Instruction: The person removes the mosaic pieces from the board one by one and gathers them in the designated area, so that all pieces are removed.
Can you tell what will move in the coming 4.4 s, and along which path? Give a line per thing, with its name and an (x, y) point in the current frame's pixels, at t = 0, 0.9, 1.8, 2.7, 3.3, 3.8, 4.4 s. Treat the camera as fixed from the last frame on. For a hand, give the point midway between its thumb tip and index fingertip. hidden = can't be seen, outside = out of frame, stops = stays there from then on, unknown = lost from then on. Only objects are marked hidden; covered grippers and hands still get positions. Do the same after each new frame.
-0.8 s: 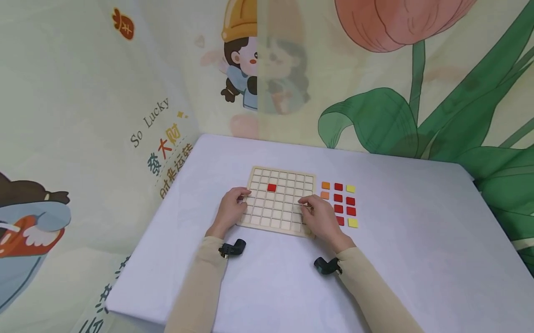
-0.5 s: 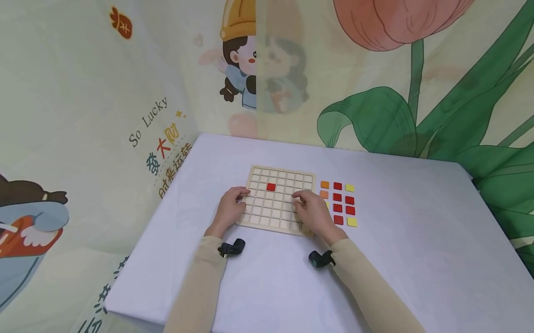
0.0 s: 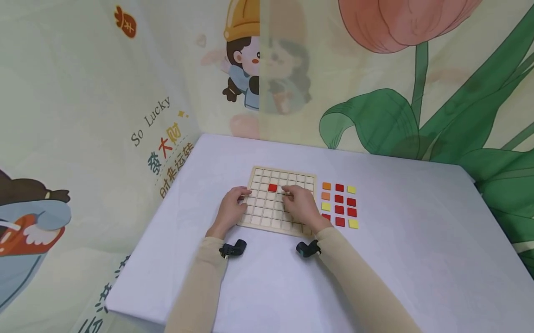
red square mosaic tile: (273, 188) (272, 187) (272, 187) (279, 184) (296, 192) (312, 205) (345, 197)
right hand: (281, 192) (272, 187) (273, 187) (277, 184) (295, 192) (311, 204) (345, 196)

